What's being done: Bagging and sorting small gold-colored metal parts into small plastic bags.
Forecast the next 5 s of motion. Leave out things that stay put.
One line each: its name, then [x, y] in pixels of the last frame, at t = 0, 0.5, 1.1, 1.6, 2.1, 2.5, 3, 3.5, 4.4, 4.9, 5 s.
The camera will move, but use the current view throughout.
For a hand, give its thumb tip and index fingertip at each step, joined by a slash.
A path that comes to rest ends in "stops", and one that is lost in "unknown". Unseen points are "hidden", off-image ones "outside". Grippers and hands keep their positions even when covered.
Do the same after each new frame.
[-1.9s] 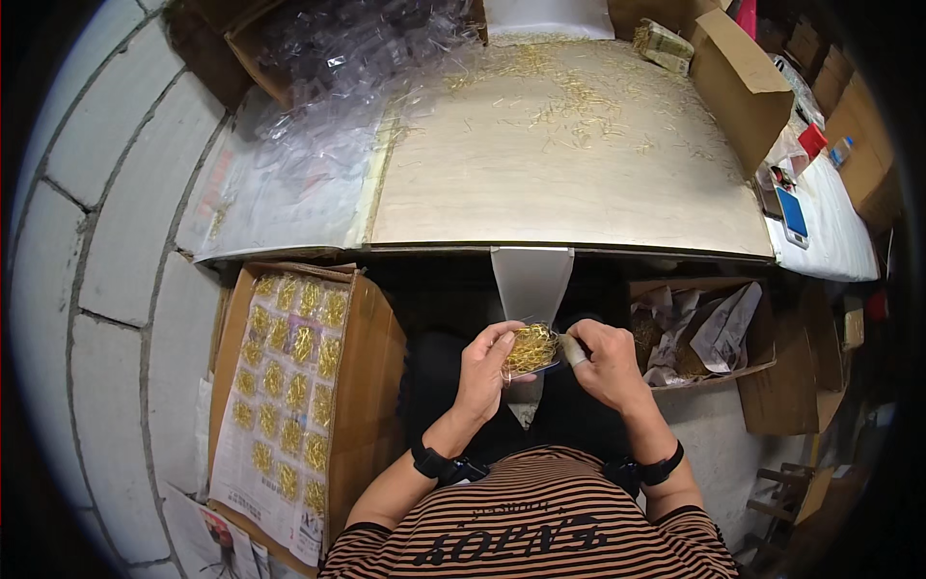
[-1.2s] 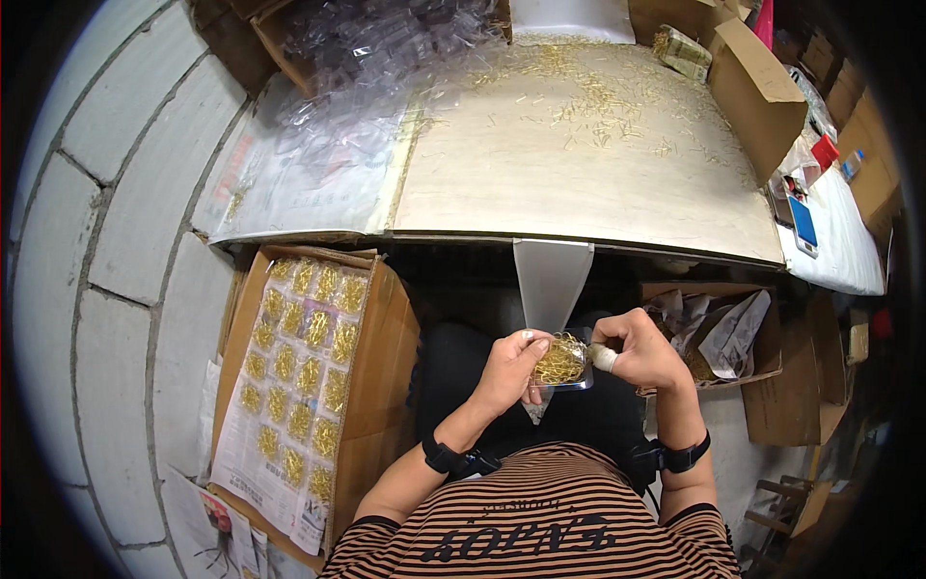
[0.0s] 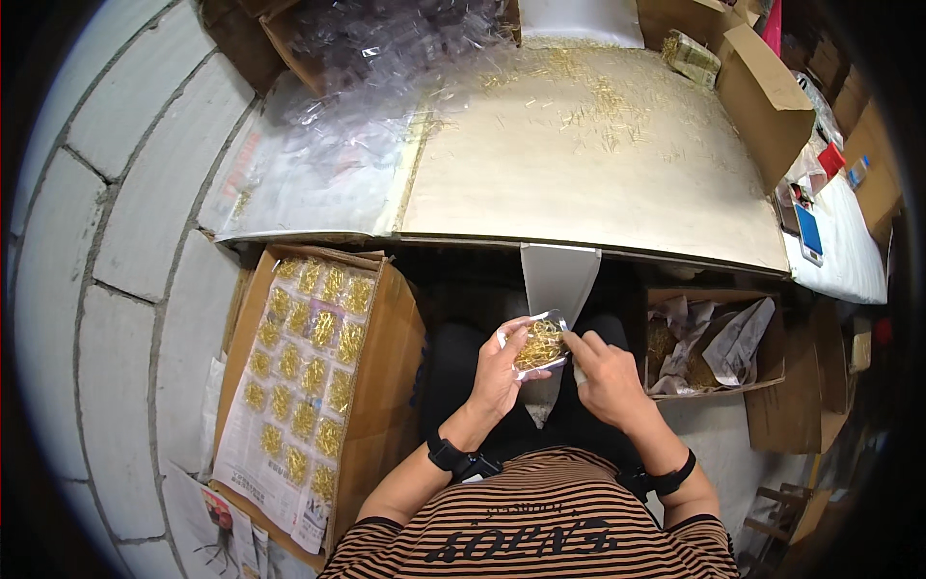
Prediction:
clear plastic box of gold clips: [538, 345] [538, 342] [543, 352] [545, 353] [539, 339] [538, 345] [532, 347] [535, 345] [533, 328] [518, 335] [516, 336]
left hand: [522, 330]/[535, 322] [530, 330]/[536, 320] [538, 333]/[547, 324] [532, 330]/[545, 322] [519, 320]/[531, 313] [523, 327]/[536, 319] [518, 325]/[529, 316] [524, 321]/[540, 317] [492, 307]/[527, 303] [475, 313]/[530, 306] [472, 305]/[525, 300]
right hand: [583, 371]/[571, 335] [587, 362]/[573, 318] [560, 349]/[557, 331] [558, 334]/[551, 307] [539, 377]/[538, 359] [561, 352]/[561, 328] [540, 369]/[538, 330] [554, 356]/[546, 323] [563, 334]/[574, 282] [499, 357]/[491, 305] [504, 326]/[495, 275]

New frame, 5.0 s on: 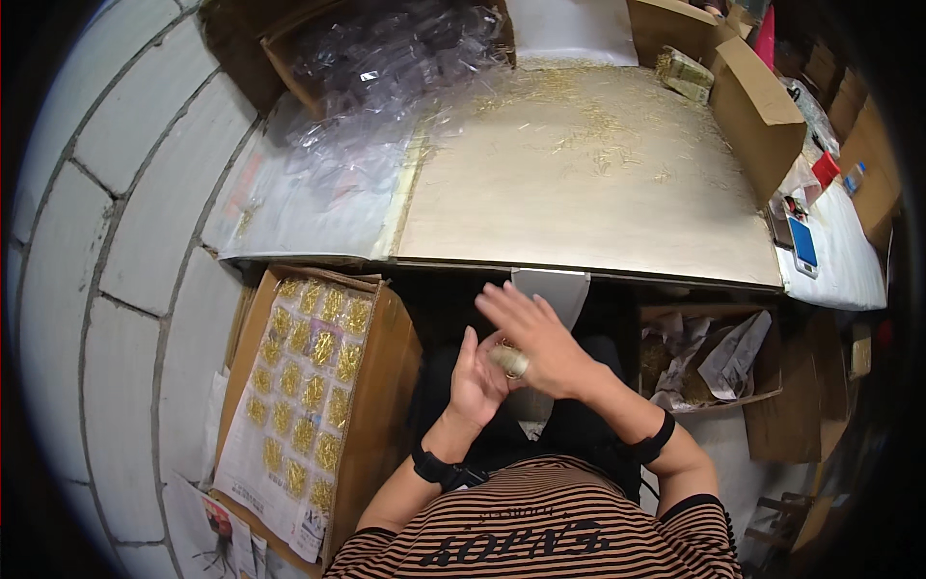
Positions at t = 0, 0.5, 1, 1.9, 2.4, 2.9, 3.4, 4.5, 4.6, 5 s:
clear plastic box of gold clips: [505, 359] [331, 402] [273, 520] hidden hidden hidden [309, 462] stops
clear plastic box of gold clips: hidden hidden hidden hidden [445, 135] [470, 175] [501, 323] [536, 385] [538, 383] [528, 392]
left hand: [464, 329]/[516, 324] [340, 375]/[375, 362] [290, 517]/[294, 511] [318, 379]/[320, 366] [446, 126]/[439, 119] [457, 169]/[456, 165] [491, 294]/[509, 296] [521, 352]/[546, 362] [525, 356]/[549, 367] [513, 359]/[534, 371]
right hand: [493, 350]/[485, 301] [516, 297]/[494, 293] [412, 373]/[407, 373] [583, 288]/[575, 269] [552, 144]/[558, 126] [561, 206]/[573, 177] [520, 297]/[524, 293] [597, 358]/[577, 337] [597, 365]/[577, 345] [563, 371]/[557, 345]

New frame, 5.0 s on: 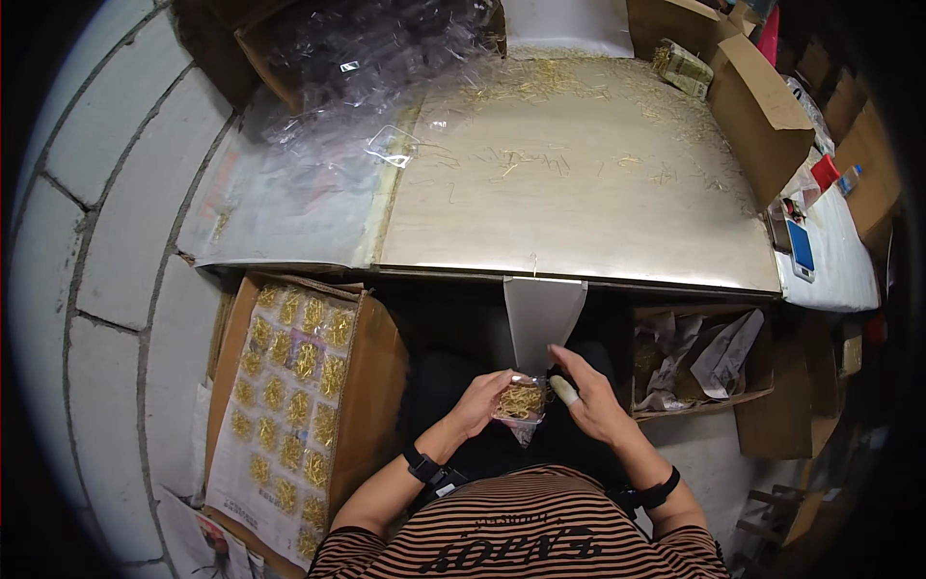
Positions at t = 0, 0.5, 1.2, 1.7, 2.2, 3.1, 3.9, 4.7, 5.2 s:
clear plastic box of gold clips: [521, 401] [511, 381] [492, 370] [458, 382] [471, 388] [504, 388] [521, 398] [521, 377] [528, 378]
left hand: [505, 368]/[526, 379] [492, 336]/[525, 333] [481, 354]/[492, 351] [449, 382]/[453, 367] [465, 371]/[471, 374] [489, 369]/[504, 371] [509, 375]/[526, 378] [499, 351]/[522, 352] [508, 355]/[525, 354]
right hand: [558, 383]/[552, 355] [507, 406]/[508, 346] [516, 344]/[504, 298] [431, 170]/[440, 145] [543, 213]/[533, 189] [512, 240]/[509, 211] [560, 394]/[557, 364] [567, 370]/[570, 333] [557, 363]/[558, 373]

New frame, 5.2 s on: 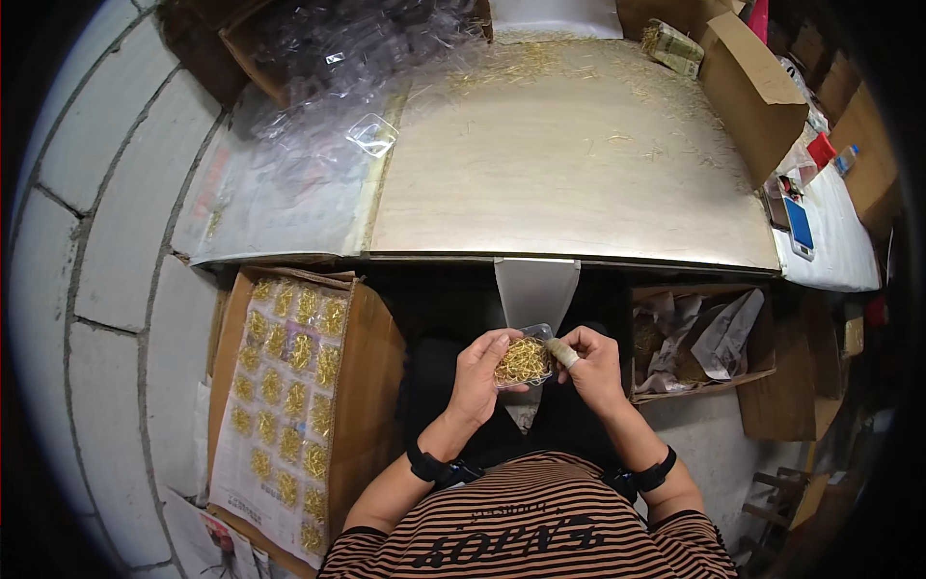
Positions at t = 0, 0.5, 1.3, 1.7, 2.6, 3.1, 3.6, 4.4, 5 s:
clear plastic box of gold clips: [524, 360] [525, 367] [508, 357] [502, 359] [466, 365] [365, 411] [373, 420] [304, 452] [278, 520]
left hand: [502, 337]/[520, 336] [510, 342]/[523, 341] [503, 338]/[512, 331] [488, 333]/[503, 323] [463, 350]/[475, 327] [354, 385]/[369, 366] [343, 388]/[387, 358] [284, 431]/[310, 412] [277, 520]/[279, 514]
right hand: [552, 344]/[554, 354] [548, 355]/[549, 345] [528, 374]/[523, 326] [520, 384]/[508, 333] [485, 394]/[469, 343] [399, 429]/[371, 384] [356, 405]/[321, 350] [392, 354]/[356, 301] [439, 389]/[407, 374]

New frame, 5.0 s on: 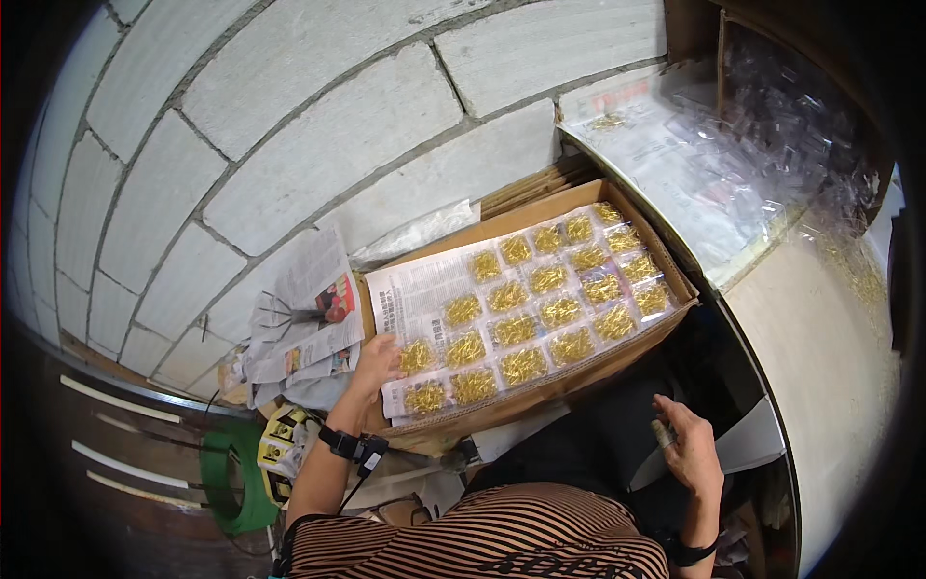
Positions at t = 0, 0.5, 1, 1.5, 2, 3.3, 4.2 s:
left hand: [398, 347]/[400, 343] [402, 377]/[401, 385] [406, 377]/[404, 382] [394, 368]/[393, 373] [394, 372]/[397, 377] [358, 356]/[366, 360] [755, 222]/[765, 200]
right hand: [663, 428]/[662, 397] [650, 441]/[650, 416] [642, 453]/[644, 429] [642, 464]/[645, 441] [630, 466]/[631, 444] [630, 475]/[633, 456] unknown

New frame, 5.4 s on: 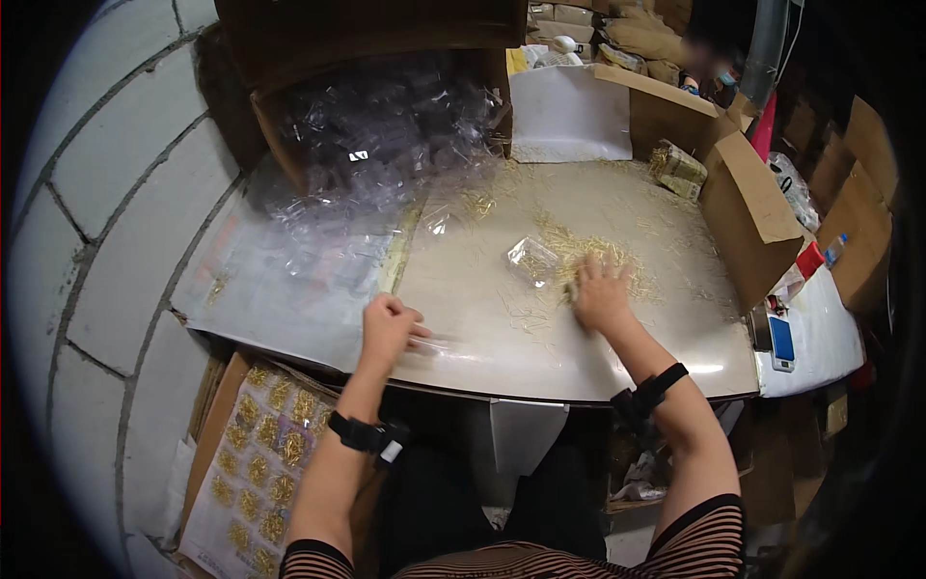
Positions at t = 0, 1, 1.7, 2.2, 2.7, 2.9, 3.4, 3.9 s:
clear plastic clamshell box: [422, 339] [471, 477] [496, 484] [506, 487] [508, 488] [506, 487] [512, 490] [506, 484]
clear box with a few clips: [532, 261] [475, 260] stops
left hand: [413, 311]/[409, 311] [454, 455]/[469, 459] [478, 453]/[497, 461] [496, 457]/[518, 466] [491, 458]/[511, 463] [492, 457]/[513, 464] [496, 467]/[515, 473] [493, 459]/[509, 459]
right hand: [575, 280]/[587, 254] [546, 312]/[550, 281] [540, 366]/[559, 331] [570, 413]/[570, 387] [542, 416]/[544, 385] [546, 452]/[540, 425] [561, 395]/[565, 361] [532, 457]/[530, 427]

